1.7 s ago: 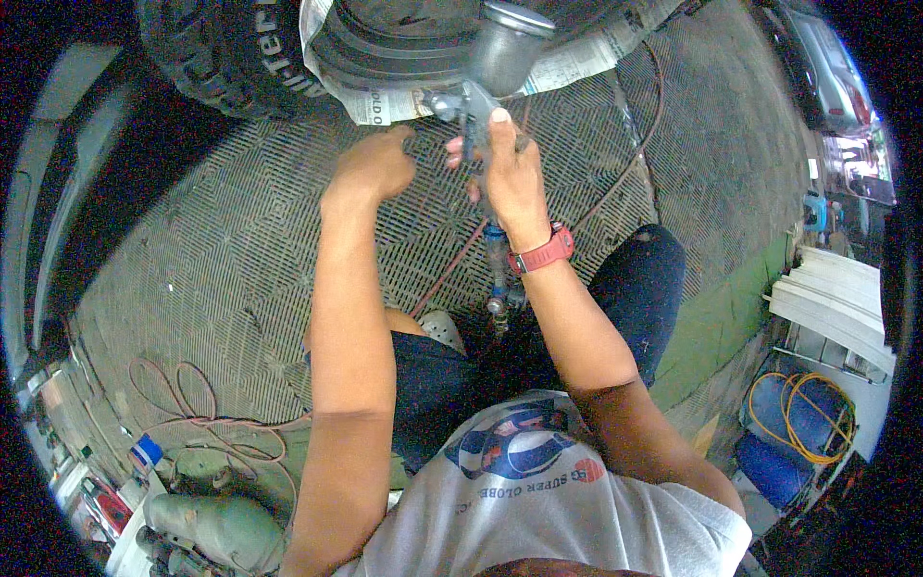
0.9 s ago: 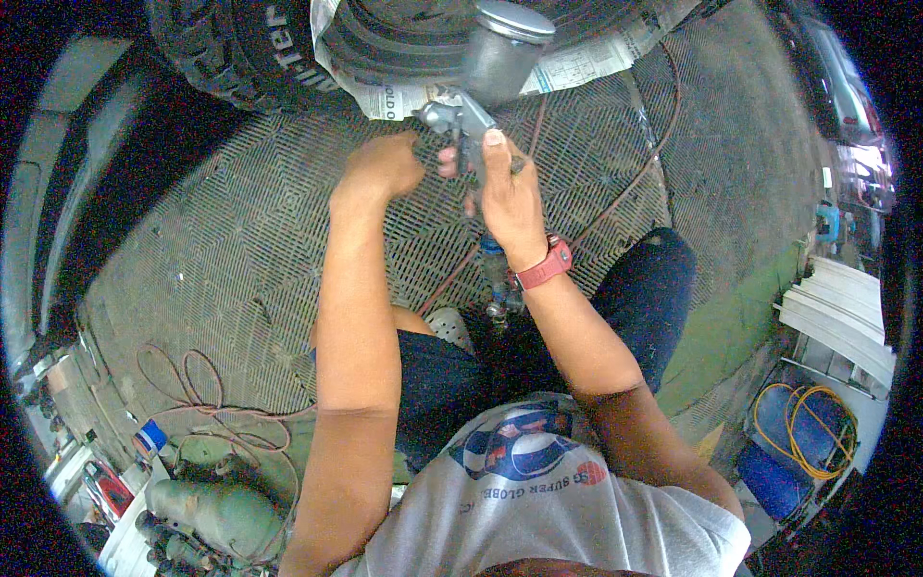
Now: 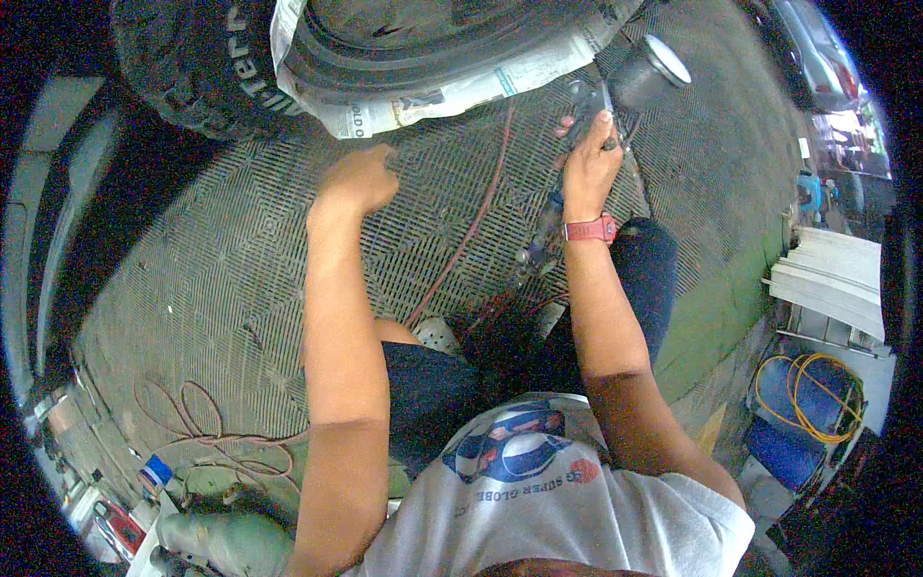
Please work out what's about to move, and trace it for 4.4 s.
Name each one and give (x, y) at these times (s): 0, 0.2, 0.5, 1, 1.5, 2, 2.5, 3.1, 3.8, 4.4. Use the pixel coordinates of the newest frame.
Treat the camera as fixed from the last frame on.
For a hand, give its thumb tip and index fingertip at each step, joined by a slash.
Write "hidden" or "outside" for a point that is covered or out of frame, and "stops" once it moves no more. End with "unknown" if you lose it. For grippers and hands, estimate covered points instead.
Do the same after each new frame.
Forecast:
metal paint spray gun with cup: (606, 101) (628, 101) (657, 73) (629, 75) (872, 194) hidden hidden hidden hidden hidden
red air hose: (479, 216) (487, 208) (501, 197) (552, 186) (787, 149) hidden hidden hidden outside (149, 573)
left hand: (380, 173)/(387, 151) (380, 170)/(386, 149) (378, 172)/(382, 150) (391, 171)/(395, 152) (470, 349)/(469, 323) outside unknown
right hand: (605, 112)/(573, 115) (626, 112)/(593, 105) (662, 93)/(613, 75) (675, 136)/(610, 65) unknown

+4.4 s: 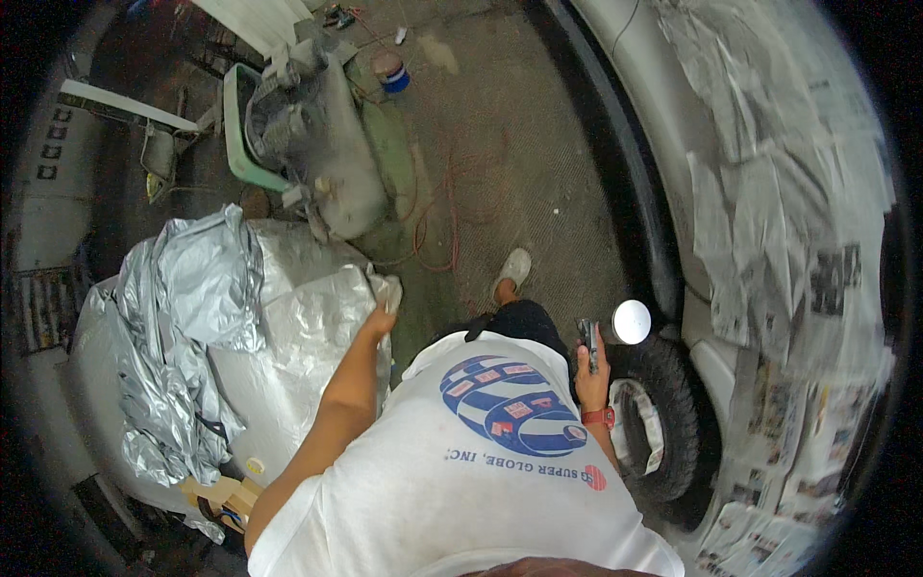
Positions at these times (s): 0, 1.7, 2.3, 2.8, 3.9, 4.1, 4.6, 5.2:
metal paint spray gun with cup: (606, 332) outside outside outside outside outside outside outside
red air hose: (450, 224) outside outside hidden outside outside outside outside
right hand: (573, 343)/(587, 320) outside outside outside outside outside outside outside

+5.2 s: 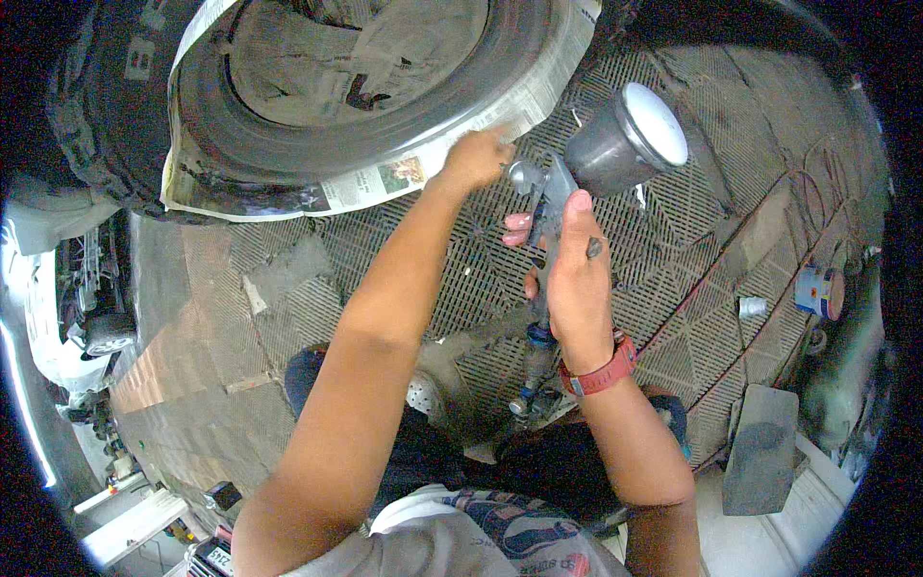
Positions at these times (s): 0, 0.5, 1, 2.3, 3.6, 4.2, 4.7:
metal paint spray gun with cup: (571, 176) (582, 149) (543, 138) (635, 130) (629, 123) (583, 105) (618, 113)
red air hose: (707, 268) (713, 278) (711, 281) (740, 271) (739, 261) (722, 273) (719, 280)
left hand: (508, 158)/(497, 117) (481, 138)/(461, 107) (404, 154)/(393, 151) (524, 18)/(527, 34) (514, 106)/(506, 76) (526, 228)/(532, 228) (546, 49)/outside
right hand: (584, 189)/(531, 197) (596, 156)/(541, 165) (548, 147)/(505, 159) (660, 148)/(577, 144) (652, 141)/(584, 133) (575, 122)/(558, 101) (629, 134)/(564, 114)

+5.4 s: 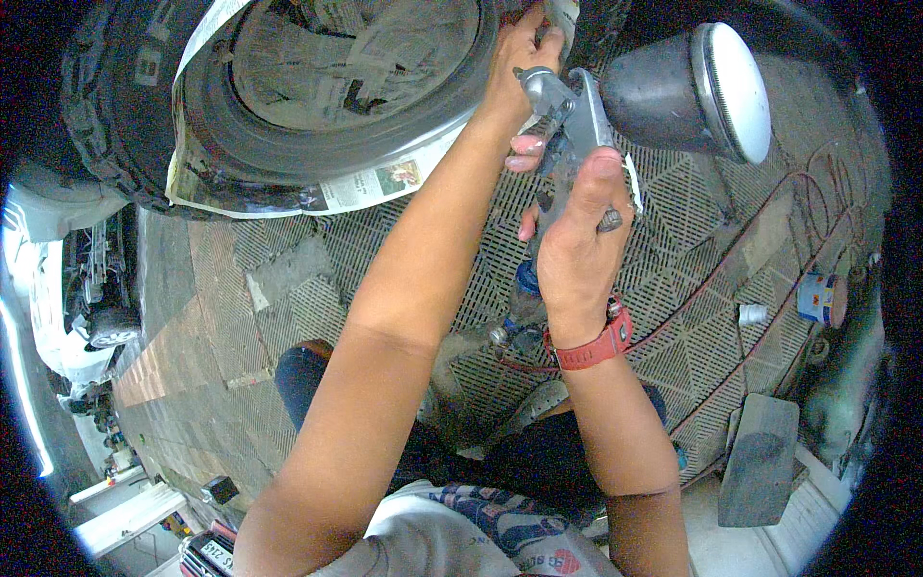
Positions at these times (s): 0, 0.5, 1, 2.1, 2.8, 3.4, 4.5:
metal paint spray gun with cup: (598, 118) (597, 127) (599, 148) (613, 152) (609, 145) (583, 146) (539, 157)
red air hose: (707, 280) (678, 252) (668, 250) (688, 276) (691, 264) (663, 260) (644, 280)
left hand: (550, 28)/(528, 6) (531, 49)/(527, 46) outside outside (509, 31)/(509, 38) (226, 19)/(231, 15) (290, 126)/(261, 116)
right hand: (599, 141)/(568, 102) (619, 155)/(554, 134) (622, 197)/(573, 156) (652, 189)/(570, 149) (632, 176)/(585, 121) (621, 186)/(573, 128) (577, 195)/(532, 136)

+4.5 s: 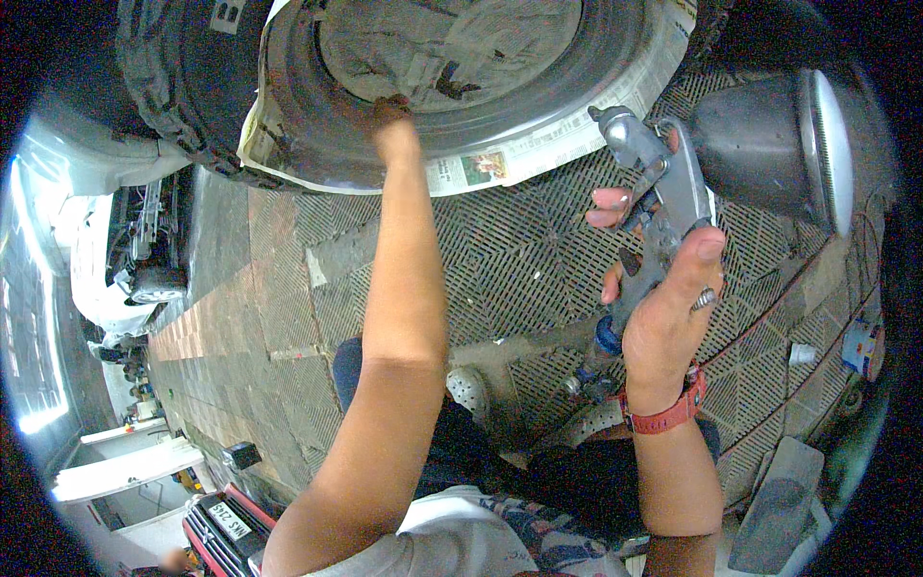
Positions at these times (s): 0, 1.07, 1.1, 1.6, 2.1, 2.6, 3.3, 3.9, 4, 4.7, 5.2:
metal paint spray gun with cup: (687, 173) (702, 175) (704, 174) (734, 179) (695, 162) (669, 160) (677, 163) (646, 160) (648, 163) (641, 166) (623, 163)
red air hose: (761, 314) (789, 318) (789, 319) (798, 312) (786, 312) (783, 326) (790, 326) (780, 330) (778, 330) (771, 329) (780, 337)
left hand: (395, 97)/(365, 83) (505, 118)/(514, 117) (505, 124)/(508, 126) (573, 115)/(562, 113) (542, 128)/(529, 122) (431, 153)/(424, 152) (486, 152)/(477, 145) (366, 75)/(352, 69) (358, 49)/(344, 43) (425, 148)/(398, 160) (397, 124)/(409, 126)
right hand: (728, 220)/(672, 150) (739, 217)/(682, 161) (739, 215)/(683, 160) (760, 218)/(711, 159) (714, 187)/(650, 167) (677, 179)/(625, 162) (683, 185)/(643, 166) (634, 190)/(623, 156) (637, 191)/(625, 157) (632, 191)/(616, 162) (612, 201)/(602, 164)

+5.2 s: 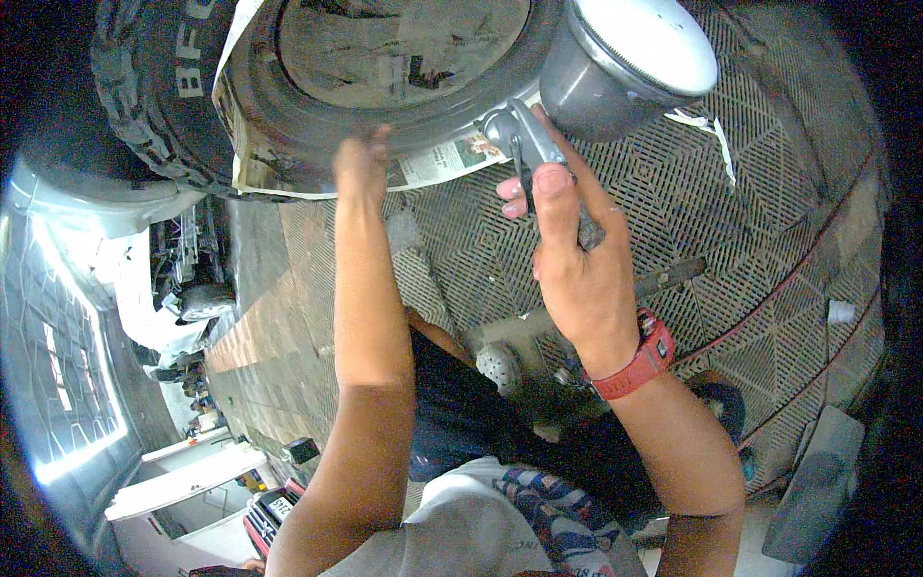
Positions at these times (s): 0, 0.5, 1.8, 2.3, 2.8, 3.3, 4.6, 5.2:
metal paint spray gun with cup: (548, 124) (552, 126) (590, 117) (655, 113) (639, 123) (668, 117) (629, 118) (616, 117)
red air hose: (773, 291) (767, 295) (775, 288) (768, 286) (766, 285) (778, 283) (765, 284) (751, 277)
left hand: (373, 129)/(386, 128) (308, 82)/(320, 78) (257, 31)/(248, 57) outside (333, 60)/(321, 84) (374, 10)/(370, 32) (344, 127)/(345, 142) (323, 141)/(322, 149)
right hand: (531, 168)/(537, 129) (540, 168)/(539, 129) (583, 156)/(563, 133) (682, 148)/(611, 98) (670, 159)/(588, 132) (692, 154)/(625, 104) (663, 167)/(598, 95) (637, 155)/(587, 101)

